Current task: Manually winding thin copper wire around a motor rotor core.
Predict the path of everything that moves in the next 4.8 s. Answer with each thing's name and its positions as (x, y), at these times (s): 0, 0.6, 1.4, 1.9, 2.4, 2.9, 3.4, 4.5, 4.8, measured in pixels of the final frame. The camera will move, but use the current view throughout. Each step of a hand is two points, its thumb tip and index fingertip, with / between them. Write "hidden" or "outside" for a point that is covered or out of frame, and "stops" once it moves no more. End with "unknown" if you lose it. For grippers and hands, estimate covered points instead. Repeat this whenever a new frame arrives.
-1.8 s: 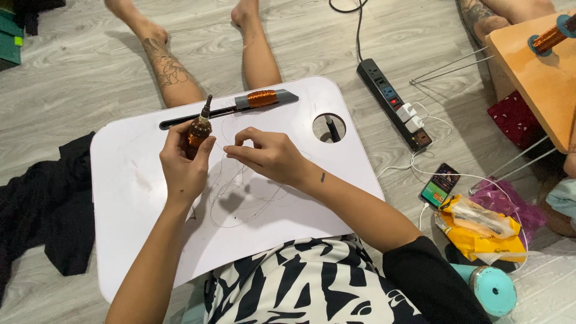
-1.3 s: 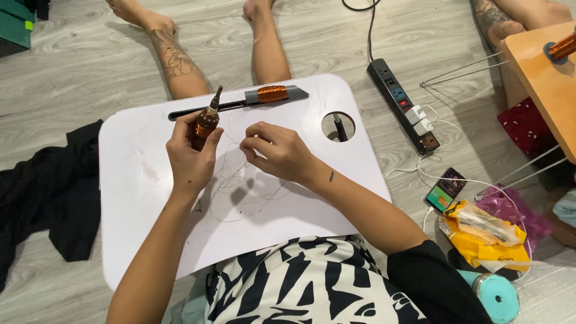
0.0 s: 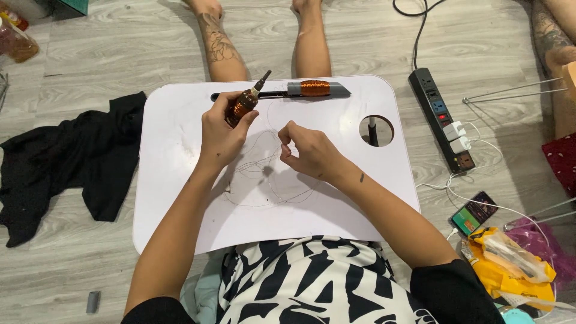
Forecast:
motor rotor with copper winding: (242, 105) (255, 118) (297, 153) (267, 126) (290, 144) (295, 160) (263, 126) (284, 144) (288, 154)
thin copper wire strand: (268, 167) (270, 164) (291, 129) (282, 155) (309, 161) (290, 135) (278, 145) (292, 127) (289, 131)
left hand: (257, 113)/(244, 95) (265, 129)/(256, 106) (299, 152)/(298, 142) (276, 124)/(269, 110) (292, 142)/(291, 130) (298, 159)/(297, 149) (271, 128)/(264, 110) (282, 139)/(284, 128) (286, 145)/(291, 137)
right hand: (283, 144)/(285, 140) (288, 142)/(270, 138) (304, 120)/(295, 122) (287, 151)/(281, 149) (304, 124)/(293, 126) (299, 127)/(292, 129) (286, 151)/(283, 152) (302, 122)/(288, 122) (297, 125)/(287, 127)

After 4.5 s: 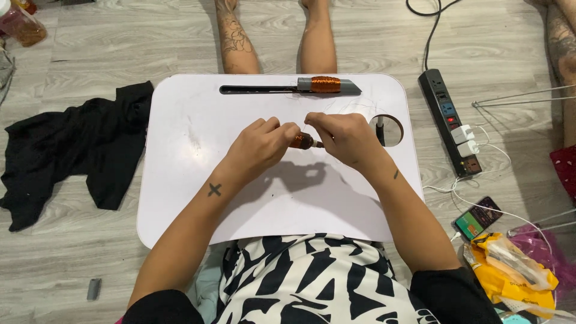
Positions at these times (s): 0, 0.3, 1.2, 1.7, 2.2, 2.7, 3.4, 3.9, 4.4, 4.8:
motor rotor with copper winding: (297, 140) (301, 150) (294, 134) (306, 154) (283, 123) (299, 146) (279, 129) (272, 111) stops
thin copper wire strand: (306, 123) (303, 128) (304, 125) (308, 126) (293, 137) (306, 125) (312, 115) (310, 129) (307, 131) (306, 132)
left hand: (295, 135)/(298, 124) (300, 141)/(306, 133) (287, 127)/(292, 121) (301, 145)/(308, 139) (280, 121)/(282, 108) (296, 141)/(299, 132) (289, 134)/(290, 116) (276, 120)/(286, 104) (269, 116)/(281, 108) (269, 117)/(283, 111)
right hand: (317, 119)/(302, 118) (311, 122)/(301, 123) (312, 130)/(299, 126) (316, 115)/(306, 117) (300, 140)/(295, 141) (313, 121)/(305, 123) (319, 119)/(309, 102) (316, 122)/(309, 106) (316, 127)/(304, 115) (310, 132)/(303, 110)

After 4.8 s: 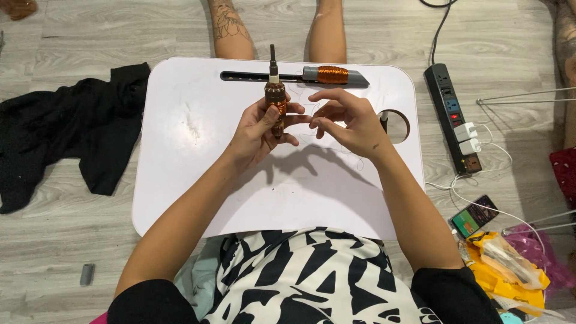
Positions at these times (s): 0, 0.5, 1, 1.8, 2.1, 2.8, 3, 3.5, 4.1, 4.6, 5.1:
motor rotor with copper winding: (276, 102) (279, 103) (274, 100) (256, 88) (257, 89) (256, 89) (255, 88) (256, 88) (246, 90) (219, 107) (220, 106)
thin copper wire strand: (312, 121) (312, 121) (320, 102) (334, 89) (349, 88) (364, 73) (368, 76) (366, 91) (360, 94) (321, 118) (318, 115)
left hand: (274, 104)/(289, 98) (278, 105)/(292, 98) (275, 100)/(287, 95) (258, 93)/(268, 88) (260, 94)/(268, 91) (260, 92)/(269, 91) (259, 91)/(270, 93) (258, 91)/(266, 90) (257, 95)/(260, 96) (223, 114)/(214, 116) (228, 114)/(214, 111)
right hand: (316, 122)/(311, 98) (314, 123)/(309, 106) (333, 104)/(328, 93) (453, 60)/(431, 84) (450, 59)/(454, 64) (456, 83)/(460, 45) (483, 61)/(474, 51) (450, 61)/(466, 37) (458, 63)/(460, 58) (388, 107)/(380, 99) (384, 103)/(374, 96)

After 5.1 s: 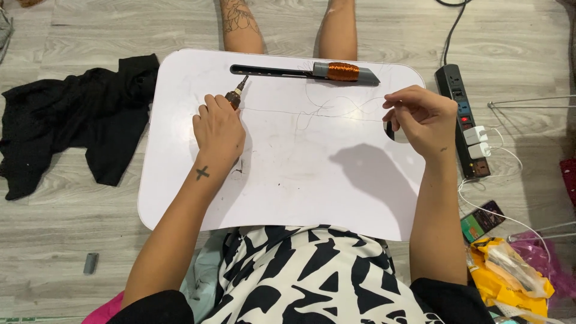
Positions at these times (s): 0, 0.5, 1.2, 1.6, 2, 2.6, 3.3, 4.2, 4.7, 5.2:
thin copper wire strand: (328, 113) (334, 117) (351, 110) (348, 108) (349, 111) (349, 108) (347, 109) (346, 111) (344, 103) (344, 103)
left hand: (237, 110)/(223, 106) (245, 118)/(222, 96) (316, 120)/(325, 108) (316, 115)/(322, 108) (313, 112)/(319, 107) (315, 115)/(319, 109) (313, 112)/(318, 109) (313, 109)/(318, 107) (311, 112)/(318, 110) (312, 113)/(319, 104)
right hand: (397, 104)/(387, 96) (401, 104)/(391, 97) (404, 97)/(393, 91) (406, 96)/(393, 85) (400, 91)/(395, 115) (399, 101)/(395, 112) (384, 108)/(386, 93) (393, 114)/(401, 96) (393, 96)/(412, 56) (421, 96)/(412, 116)

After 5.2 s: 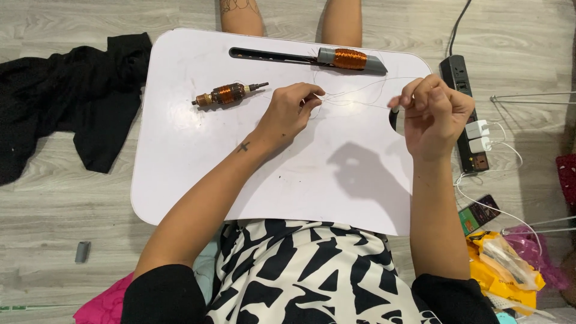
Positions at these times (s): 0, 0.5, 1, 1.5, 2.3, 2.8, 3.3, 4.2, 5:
thin copper wire strand: (351, 95) (354, 92) (362, 102) (370, 98) (370, 101) (392, 108) (394, 100) (394, 89) (388, 87)
left hand: (316, 104)/(323, 94) (315, 102)/(323, 98) (310, 107)/(319, 105) (307, 100)/(315, 99) (311, 118)/(320, 113) (388, 120)/(388, 108) (389, 95)/(401, 99) (362, 63)/(396, 84) (380, 81)/(390, 93)
right hand: (434, 90)/(422, 111) (417, 99)/(421, 123) (470, 74)/(472, 103) (502, 77)/(513, 82) (474, 75)/(476, 84) (456, 79)/(448, 93) (452, 77)/(431, 89) (413, 83)/(398, 99) (397, 82)/(402, 81)

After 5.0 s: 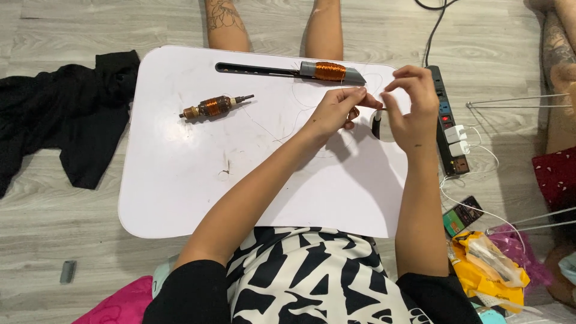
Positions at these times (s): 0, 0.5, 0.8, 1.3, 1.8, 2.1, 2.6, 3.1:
left hand: (364, 89)/(374, 100) (365, 100)/(365, 115) (361, 94)/(359, 112) (358, 92)/(355, 109) (361, 94)/(357, 113) (360, 92)/(363, 110) (363, 97)/(369, 105) (357, 87)/(362, 112)
right hand: (379, 89)/(384, 88) (397, 84)/(375, 67) (404, 82)/(406, 52) (398, 78)/(399, 74) (423, 83)/(423, 56) (473, 75)/(464, 85) (474, 77)/(484, 80) (543, 87)/(488, 71)

